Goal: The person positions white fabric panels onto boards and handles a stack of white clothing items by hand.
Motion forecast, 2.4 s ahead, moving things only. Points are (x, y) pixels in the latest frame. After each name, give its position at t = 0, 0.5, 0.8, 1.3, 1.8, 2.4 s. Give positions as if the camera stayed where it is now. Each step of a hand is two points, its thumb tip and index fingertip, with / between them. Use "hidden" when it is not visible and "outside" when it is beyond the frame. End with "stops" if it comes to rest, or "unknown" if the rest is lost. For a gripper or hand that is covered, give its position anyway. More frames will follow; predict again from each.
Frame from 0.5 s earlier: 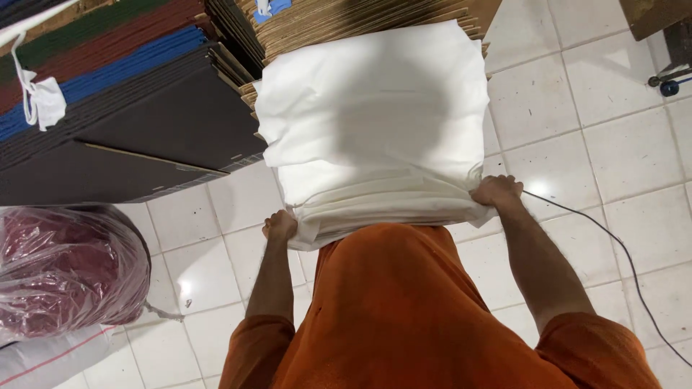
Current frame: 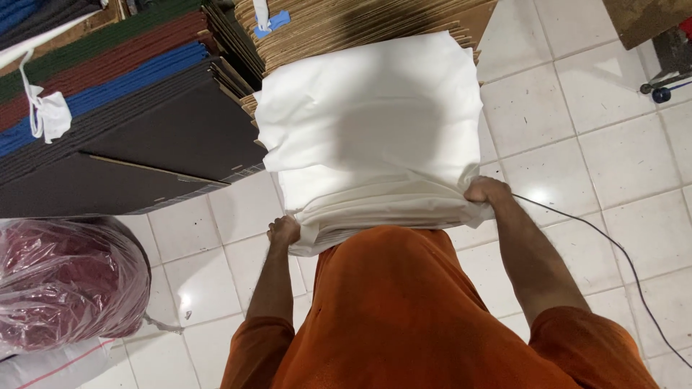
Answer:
white fabric panel: (378, 197) (369, 182) (376, 182) (383, 173) (369, 125) (381, 196)
left hand: (295, 224)/(287, 225) (302, 213)/(295, 209) (324, 185)/(309, 178) (278, 154)/(283, 155) (234, 122)/(229, 118) (293, 224)/(283, 220)
right hand: (463, 198)/(476, 192) (416, 173)/(427, 174) (440, 176)/(451, 183) (474, 170)/(483, 177) (514, 98)/(513, 98) (465, 193)/(484, 186)

